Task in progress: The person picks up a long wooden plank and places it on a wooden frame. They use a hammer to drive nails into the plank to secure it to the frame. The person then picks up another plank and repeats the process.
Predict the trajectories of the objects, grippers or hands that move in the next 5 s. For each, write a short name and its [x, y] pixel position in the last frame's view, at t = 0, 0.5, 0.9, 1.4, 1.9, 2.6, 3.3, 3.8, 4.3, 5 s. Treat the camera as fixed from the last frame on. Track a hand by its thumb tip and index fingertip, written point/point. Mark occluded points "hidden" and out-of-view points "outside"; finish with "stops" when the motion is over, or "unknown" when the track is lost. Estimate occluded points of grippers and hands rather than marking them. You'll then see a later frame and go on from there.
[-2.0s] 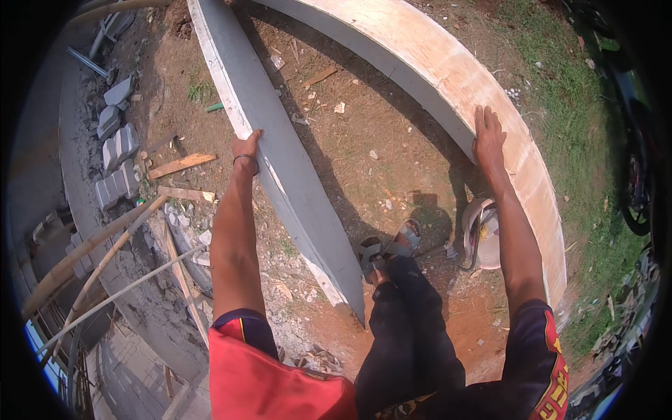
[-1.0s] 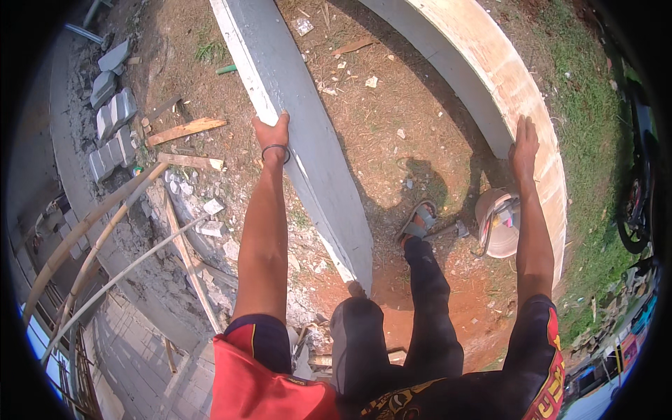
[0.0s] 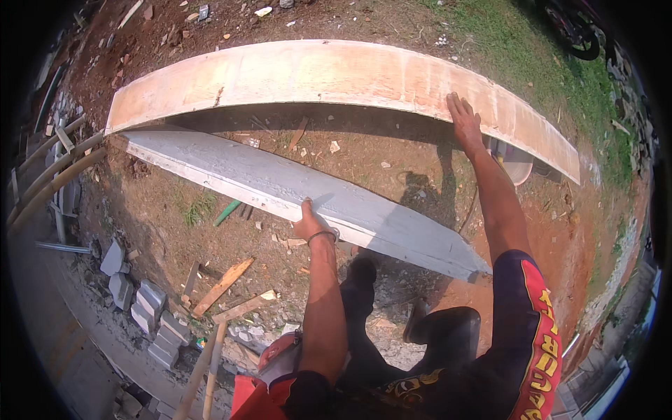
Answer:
long grey-white wooden plank: [304, 195] [372, 188] [368, 188] [368, 192] [362, 192] [374, 194] [379, 171] stops
steel crowbar: [499, 164] [499, 164] [499, 164] hidden hidden [517, 308] [467, 262] [487, 263] [507, 228] [501, 261]
left hand: [306, 200]/[309, 203] [317, 178]/[320, 179] [307, 179]/[308, 172] [294, 197]/[306, 185] [295, 201]/[304, 191] [294, 200]/[303, 188] [313, 149]/[305, 147] [322, 153]/[316, 159] [333, 159]/[331, 165] [333, 158]/[332, 165]
right hand: [460, 116]/[450, 96] [441, 126]/[436, 108] [441, 130]/[438, 114] [479, 164]/[485, 161] [510, 170]/[507, 171] [527, 331]/[534, 324] [469, 266]/[470, 260] [489, 276]/[495, 267] [493, 250]/[494, 248] [513, 277]/[519, 282]

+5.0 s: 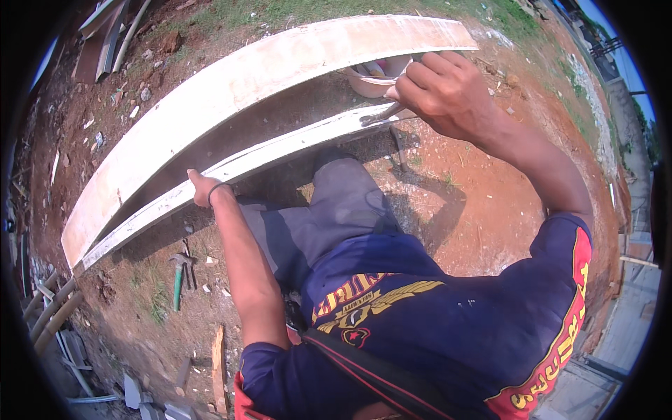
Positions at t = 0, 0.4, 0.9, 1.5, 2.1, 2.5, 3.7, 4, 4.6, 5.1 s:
long grey-white wooden plank: [247, 161] [251, 156] [255, 155] [297, 124] [295, 111] [289, 121] [229, 152] [229, 153] [243, 144] [248, 140]
steel crowbar: [395, 108] [380, 89] [397, 77] [418, 76] [417, 71] [430, 84] [298, 65] [254, 113] [346, 81] [357, 82]
left hand: [191, 170]/[204, 181] [191, 170]/[204, 184] [190, 169]/[203, 182] [364, 126]/[360, 108] [360, 122]/[355, 108] [356, 118]/[355, 109] [284, 127]/[277, 122] [284, 131]/[283, 125] [284, 131]/[285, 122] [302, 131]/[301, 123]
right hand: [403, 90]/[418, 87] [344, 93]/[362, 106] [393, 56]/[405, 82] [426, 38]/[427, 61] [425, 33]/[419, 64] [475, 51]/[462, 74] [255, 82]/[280, 96] [233, 98]/[261, 106] [344, 30]/[349, 66] [392, 32]/[385, 63]

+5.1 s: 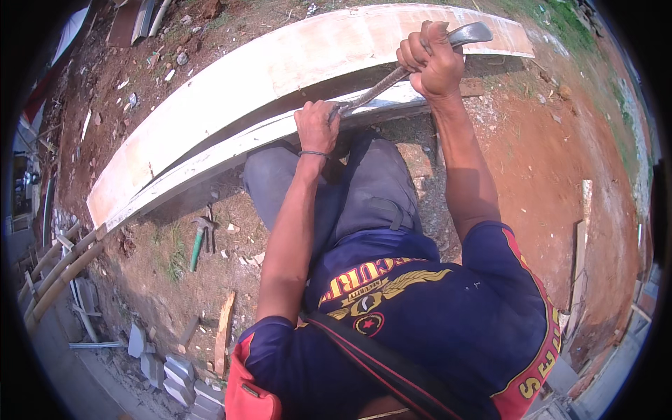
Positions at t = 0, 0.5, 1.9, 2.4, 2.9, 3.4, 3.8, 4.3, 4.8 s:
long grey-white wooden plank: [268, 131] [217, 152] [190, 171] [206, 159] [222, 151] [221, 155] [213, 159] [197, 167] [206, 166]
steel crowbar: [397, 75] [401, 79] [203, 121] [202, 107] [248, 108] [320, 98] [200, 130] [132, 170] [132, 172]
left hand: [337, 115]/[336, 107] [311, 112]/[312, 116] [230, 178]/[239, 183] [248, 130]/[246, 122] [248, 132]/[250, 131] [264, 136]/[261, 132] [203, 183]/[202, 182] [182, 174]/[184, 174] [191, 167]/[189, 160]
right hand: [442, 23]/[431, 57] [469, 27]/[449, 57] [166, 149]/[200, 135] [168, 126]/[206, 129] [211, 95]/[247, 111] [375, 46]/[378, 72] [174, 85]/[201, 98] [100, 178]/[116, 175] [105, 188]/[126, 186]

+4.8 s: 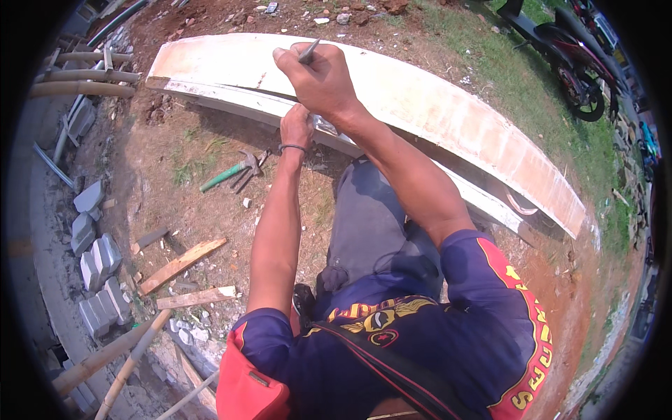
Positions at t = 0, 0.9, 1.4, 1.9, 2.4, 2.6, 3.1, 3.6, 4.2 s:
long grey-white wooden plank: [320, 127] [331, 131] [351, 136] [361, 136] [369, 140] [380, 140] [432, 165] [425, 170] [387, 142]
steel crowbar: [312, 76] [395, 141] [458, 193] [455, 191] [457, 189] [458, 184] [443, 181] [427, 184] [441, 188]
left hand: [309, 115]/[312, 108] [323, 127]/[327, 120] [306, 221]/[308, 224] [325, 261]/[322, 269] [374, 255]/[371, 251] [372, 256]/[368, 254] [399, 272]/[404, 259] [351, 258]/[353, 247] [323, 351]/[308, 358]
right hand: [271, 55]/[287, 78] [449, 121]/[442, 142] [402, 175]/[420, 157] [410, 163]/[417, 146] [411, 159]/[417, 143] [413, 155]/[417, 147] [404, 157]/[412, 139] [387, 156]/[399, 138] [401, 157]/[408, 142]

